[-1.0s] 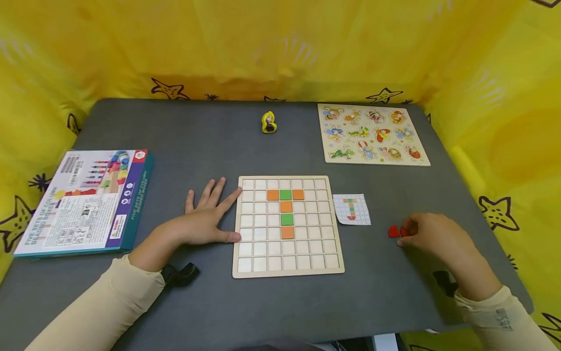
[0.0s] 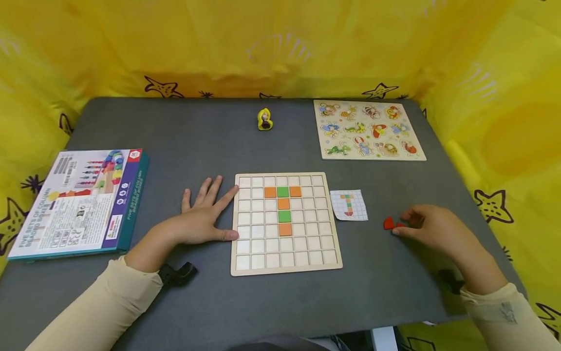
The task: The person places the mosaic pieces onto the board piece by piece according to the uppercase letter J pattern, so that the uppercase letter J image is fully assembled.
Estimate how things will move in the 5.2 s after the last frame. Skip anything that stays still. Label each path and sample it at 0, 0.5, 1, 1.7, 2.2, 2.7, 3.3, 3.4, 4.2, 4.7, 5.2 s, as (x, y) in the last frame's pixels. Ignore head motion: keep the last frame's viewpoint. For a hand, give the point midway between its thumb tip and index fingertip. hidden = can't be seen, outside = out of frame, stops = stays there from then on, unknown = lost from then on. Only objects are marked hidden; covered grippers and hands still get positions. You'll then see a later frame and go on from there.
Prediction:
red quarter-circle mosaic piece: (398, 226) (401, 227) (401, 228) (403, 227) (324, 235) (291, 246) (288, 243) stops
right hand: (398, 228) (403, 236) (402, 232) (404, 234) (327, 239) (291, 244) (284, 238) (284, 238) (283, 239) (293, 243) (327, 226)

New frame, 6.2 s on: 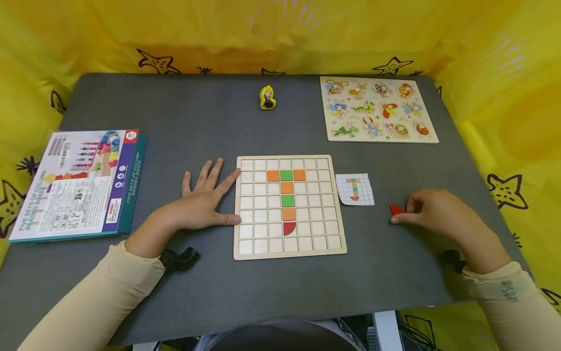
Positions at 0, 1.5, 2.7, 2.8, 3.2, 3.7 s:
red quarter-circle mosaic piece: (396, 210) (388, 213) (387, 218) (386, 218) (342, 217) hidden
right hand: (400, 220) (390, 223) (390, 222) (390, 223) (346, 221) unknown

